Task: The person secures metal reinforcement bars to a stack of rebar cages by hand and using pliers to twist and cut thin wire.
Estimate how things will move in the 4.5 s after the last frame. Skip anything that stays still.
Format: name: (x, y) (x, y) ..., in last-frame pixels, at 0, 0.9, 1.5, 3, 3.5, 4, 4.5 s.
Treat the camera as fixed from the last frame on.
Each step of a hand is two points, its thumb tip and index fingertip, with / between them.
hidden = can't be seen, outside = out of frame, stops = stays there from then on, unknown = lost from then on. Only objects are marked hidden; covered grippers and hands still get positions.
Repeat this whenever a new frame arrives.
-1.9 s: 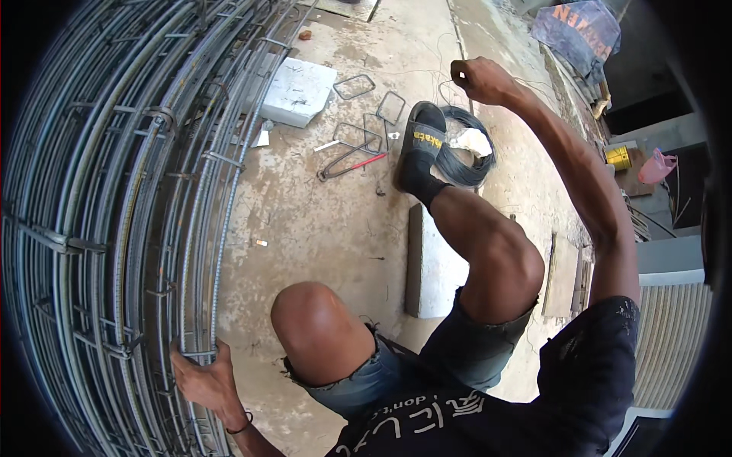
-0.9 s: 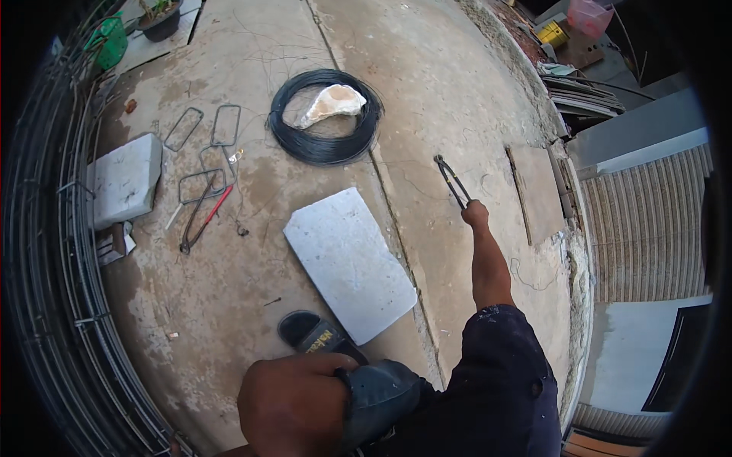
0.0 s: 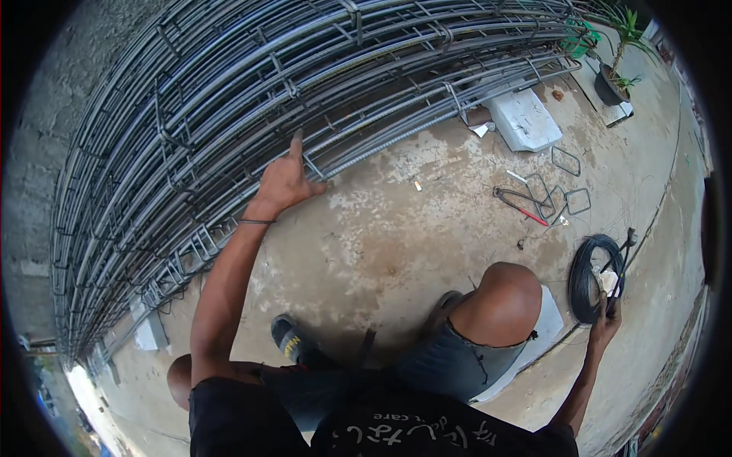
dark-handled pincer pliers with yellow bands: (621, 272) (430, 241) stops
piece of thin tie wire: hidden hidden hidden hidden (460, 143) (476, 159) (488, 172)
rectangular steel stirrup: hidden (331, 174) (333, 169) (352, 155) (357, 159) (338, 160) (324, 157)
left hand: (321, 189)/(300, 155) (331, 171)/(339, 165) (331, 180)/(339, 170) (354, 161)/(360, 153) (351, 165)/(357, 162) (352, 173)/(352, 165) (335, 168)/(339, 161)
right hand: (603, 294)/(604, 311) (314, 158)/(335, 150) (327, 176)/(323, 153) (346, 155)/(345, 132) (479, 147)/(465, 142) (371, 195)/(383, 166) (500, 162)/(495, 171)

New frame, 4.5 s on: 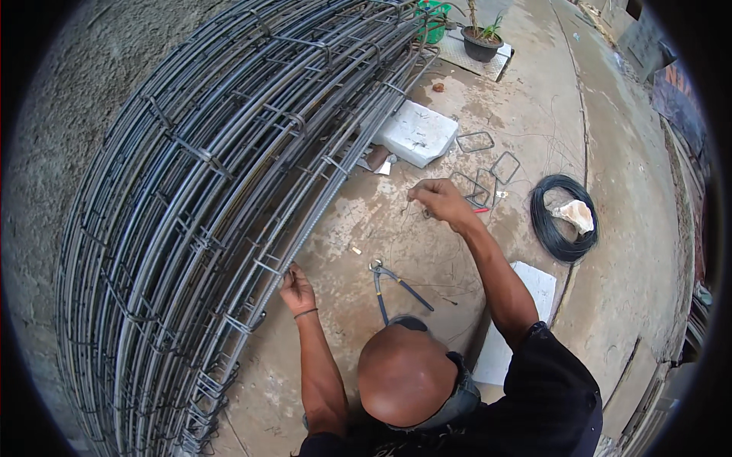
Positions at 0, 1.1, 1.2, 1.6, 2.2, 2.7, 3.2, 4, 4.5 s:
piece of thin tie wire: (406, 208) (304, 275) (306, 273) (321, 271) (302, 270) (308, 283) (310, 273) (290, 277) (299, 270)
left hand: (283, 270)/(284, 263) (287, 261)/(287, 278) (291, 265)/(287, 282) (291, 265)/(288, 279) (271, 276)/(264, 275) (292, 285)/(295, 287) (271, 284)/(267, 281) (267, 278)/(269, 278) (259, 279)/(253, 277)
right hand: (411, 194)/(413, 202) (310, 267)/(316, 269) (314, 265)/(322, 267) (336, 258)/(338, 263) (327, 252)/(322, 254) (327, 282)/(321, 276) (345, 264)/(343, 269) (307, 270)/(311, 274) (334, 254)/(331, 257)

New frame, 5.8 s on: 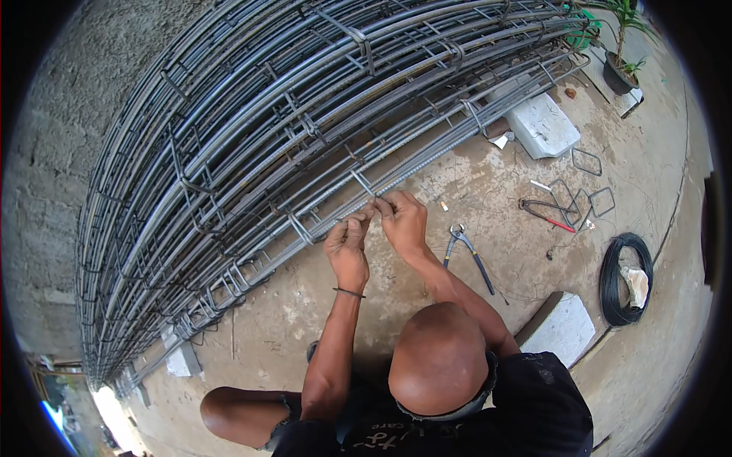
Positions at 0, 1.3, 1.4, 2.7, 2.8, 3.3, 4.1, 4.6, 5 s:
piece of thin tie wire: (371, 208) (377, 196) (380, 196) (387, 209) (386, 206) (376, 207) hidden hidden hidden
left hand: (356, 219)/(362, 214) (361, 182)/(352, 195) (362, 179)/(356, 193) (383, 209)/(384, 195) (380, 205)/(383, 194) (378, 213)/(372, 207) (409, 166)/(403, 171) (400, 171)/(386, 172) (388, 170)/(378, 172)
right hand: (381, 200)/(385, 202) (376, 198)/(384, 200) (379, 198)/(386, 199) (386, 216)/(398, 223) (384, 206)/(405, 206) (383, 189)/(397, 188) (400, 192)/(398, 182) (415, 179)/(412, 170) (397, 187)/(401, 182)

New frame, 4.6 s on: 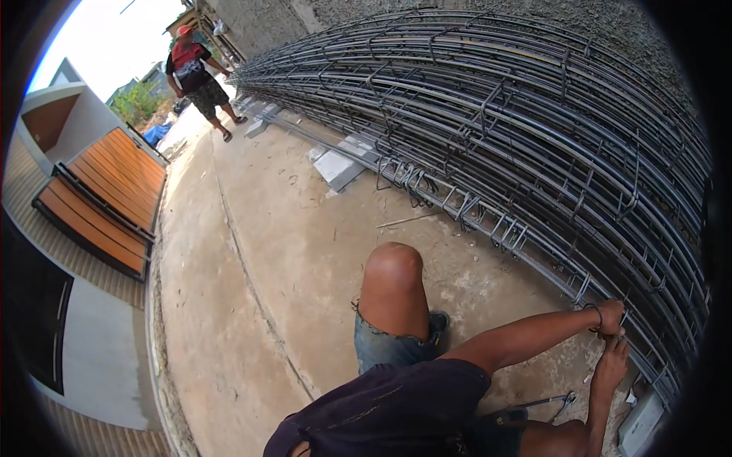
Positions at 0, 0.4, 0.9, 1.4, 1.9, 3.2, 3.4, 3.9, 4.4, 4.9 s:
dark-handled pincer pliers with yellow bands: (544, 406) (544, 406) (544, 406) (544, 406) (544, 406) (544, 406) (544, 406) (544, 406) (544, 402) (559, 417)
left hand: (617, 338)/(610, 324) (610, 324)/(605, 314) (615, 331)/(612, 322) (618, 335)/(617, 325) (618, 338)/(611, 325) (610, 333)/(610, 328) (611, 334)/(612, 328) (614, 334)/(600, 334) (610, 327)/(596, 328) (609, 327)/(595, 329)
right hand: (608, 348)/(613, 342) (604, 340)/(607, 341) (616, 341)/(611, 345) (641, 321)/(659, 308) (611, 150)/(633, 127) unknown

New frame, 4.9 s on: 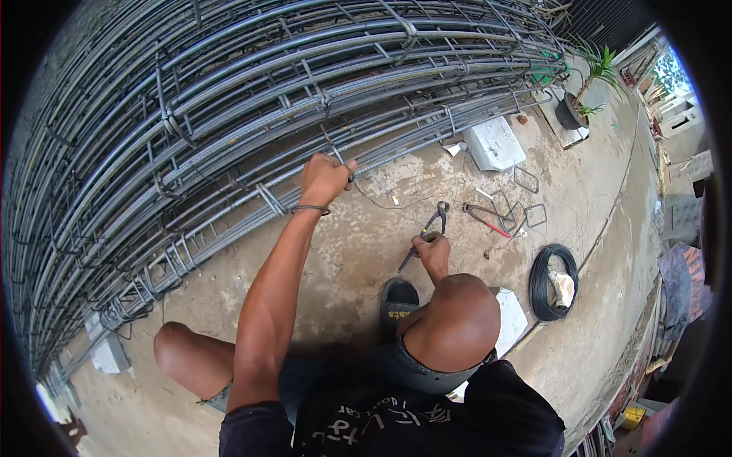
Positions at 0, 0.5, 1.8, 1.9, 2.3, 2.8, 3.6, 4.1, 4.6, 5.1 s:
dark-handled pincer pliers with yellow bands: (428, 232) (445, 254) (651, 293) (625, 293) (531, 295) (496, 235) (390, 191) (386, 186) (389, 207) (407, 181)
piece of thin tie wire: (383, 206) (376, 210) (379, 207) (378, 208) (385, 206) (387, 203) (361, 188) (362, 187) (372, 210) (366, 185)
left hand: (352, 164)/(343, 181) (343, 163)/(336, 181) (342, 163)/(335, 181) (342, 164)/(333, 182) (352, 165)/(343, 182) (359, 163)/(349, 180) (360, 159)/(353, 162) (356, 155)/(357, 160) (357, 156)/(361, 170) (359, 157)/(352, 176)
right hand: (417, 236)/(423, 232) (438, 269)/(450, 259) (627, 296)/(591, 308) (602, 309)/(567, 319) (519, 329)/(519, 319) (506, 250)/(483, 255) (424, 202)/(420, 166) (418, 190)/(414, 171) (415, 218)/(428, 213) (436, 186)/(424, 178)

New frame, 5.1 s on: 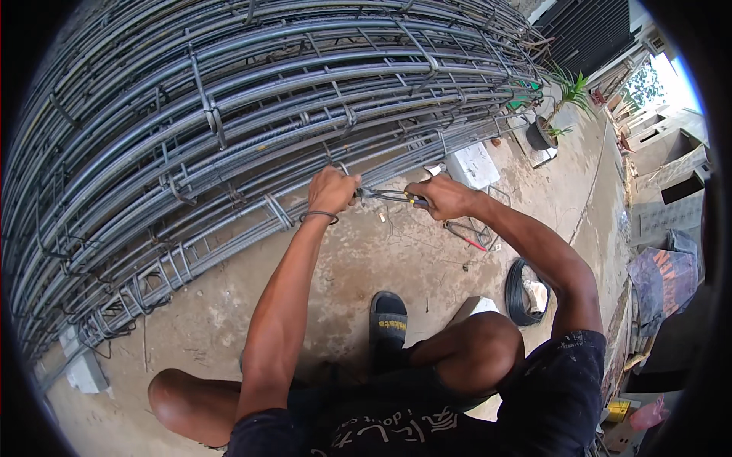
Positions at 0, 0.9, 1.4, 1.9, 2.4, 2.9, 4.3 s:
dark-handled pincer pliers with yellow bands: (406, 199) (398, 244) (411, 232) (411, 226) (416, 223) (417, 225) (423, 216)
piece of thin tie wire: (363, 202) (360, 204) (366, 202) (369, 202) (365, 198) (372, 198) (379, 200)
left hand: (358, 175)/(350, 193) (362, 214)/(372, 220) (398, 187)/(398, 198) (393, 193)/(409, 204) (384, 185)/(404, 191) (389, 184)/(400, 199) (403, 187)/(416, 168)
right hand: (428, 204)/(417, 196) (398, 244)/(389, 254) (422, 267)/(434, 240) (421, 252)/(441, 257) (425, 246)/(446, 239) (431, 226)/(441, 227) (449, 229)/(441, 187)

